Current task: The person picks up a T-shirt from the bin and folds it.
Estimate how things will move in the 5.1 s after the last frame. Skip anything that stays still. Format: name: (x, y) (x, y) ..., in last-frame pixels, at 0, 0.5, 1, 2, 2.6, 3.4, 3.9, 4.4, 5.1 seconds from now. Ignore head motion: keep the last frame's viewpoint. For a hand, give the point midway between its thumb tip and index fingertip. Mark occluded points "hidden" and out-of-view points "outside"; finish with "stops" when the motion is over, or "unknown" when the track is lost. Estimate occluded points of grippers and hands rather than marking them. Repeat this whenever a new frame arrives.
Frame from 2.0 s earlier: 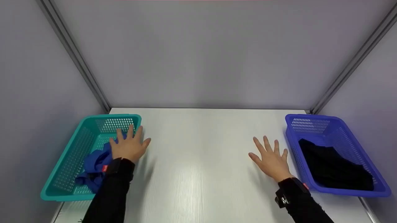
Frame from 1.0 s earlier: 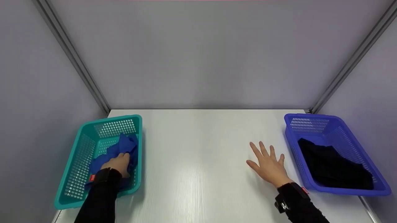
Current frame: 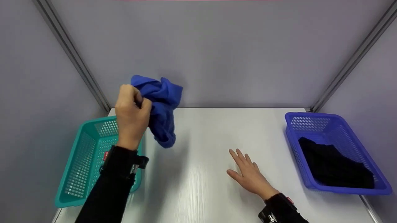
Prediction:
blue T-shirt: (159, 107) (217, 144) (225, 156) (226, 174) (218, 175) (217, 176) (219, 172) (223, 167) (218, 153)
left hand: (139, 102) (198, 127) (219, 140) (208, 167) (183, 156) (187, 185) (184, 162) (194, 150) (223, 174)
right hand: (228, 160) (227, 156) (226, 157) (244, 154) (253, 162) (253, 184) (249, 177) (236, 183) (217, 154)

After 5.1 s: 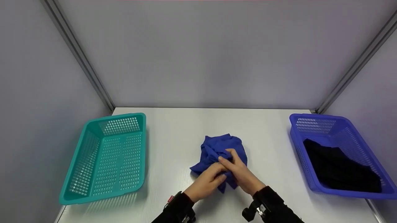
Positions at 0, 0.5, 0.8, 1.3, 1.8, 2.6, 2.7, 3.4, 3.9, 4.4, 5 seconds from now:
blue T-shirt: (222, 154) (238, 163) (244, 164) (243, 167) (240, 160) (237, 160) (236, 161) (238, 161) (228, 168) (225, 167) (225, 156)
left hand: (226, 175) (211, 168) (218, 175) (203, 176) (188, 141) (189, 164) (188, 164) (181, 142) (200, 176) (190, 170) (192, 176)
right hand: (221, 154) (253, 152) (265, 153) (278, 151) (287, 150) (218, 181) (217, 180) (232, 170) (220, 192) (246, 175) (250, 168)

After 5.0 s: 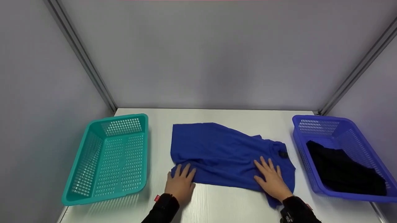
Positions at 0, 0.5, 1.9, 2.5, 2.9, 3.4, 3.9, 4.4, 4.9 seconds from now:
left hand: (194, 177) (170, 174) (169, 175) (167, 178) (169, 179) (167, 177) (165, 172) (165, 156) (166, 146)
right hand: (253, 170) (253, 184) (276, 179) (273, 182) (269, 181) (304, 176) (312, 170) (295, 142) (274, 133)

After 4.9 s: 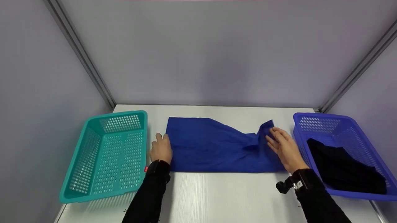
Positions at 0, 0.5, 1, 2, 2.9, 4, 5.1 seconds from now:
blue T-shirt: (222, 149) (222, 149) (220, 161) (219, 164) stops
left hand: (165, 143) (185, 163) (182, 165) (181, 167) stops
right hand: (275, 131) (261, 164) (263, 160) (263, 156) (247, 176) (260, 146) (254, 153)

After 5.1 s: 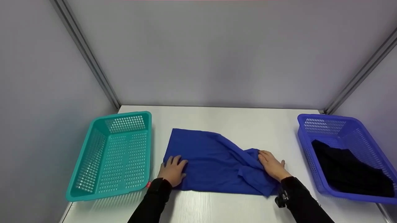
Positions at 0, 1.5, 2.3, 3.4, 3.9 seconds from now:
blue T-shirt: (220, 166) (227, 160) (227, 159) (226, 164) (225, 172)
right hand: (257, 154) (244, 176) (259, 178) (261, 161) (263, 161)

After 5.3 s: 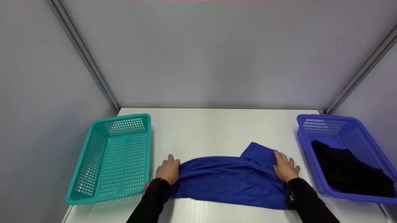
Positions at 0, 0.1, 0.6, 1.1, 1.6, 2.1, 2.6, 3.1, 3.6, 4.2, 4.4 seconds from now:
blue T-shirt: (228, 180) (229, 179) (229, 180) (229, 179) (228, 171) (228, 168) (227, 173) (229, 179) stops
left hand: (176, 169) (176, 168) (177, 168) (176, 163) (170, 149) (169, 140) (169, 154) (167, 159) (173, 169) (179, 172) (178, 175)
right hand: (274, 159) (274, 158) (271, 155) (268, 146) (274, 130) (280, 126) (281, 147) (293, 170) (281, 185) (261, 182) (259, 188)

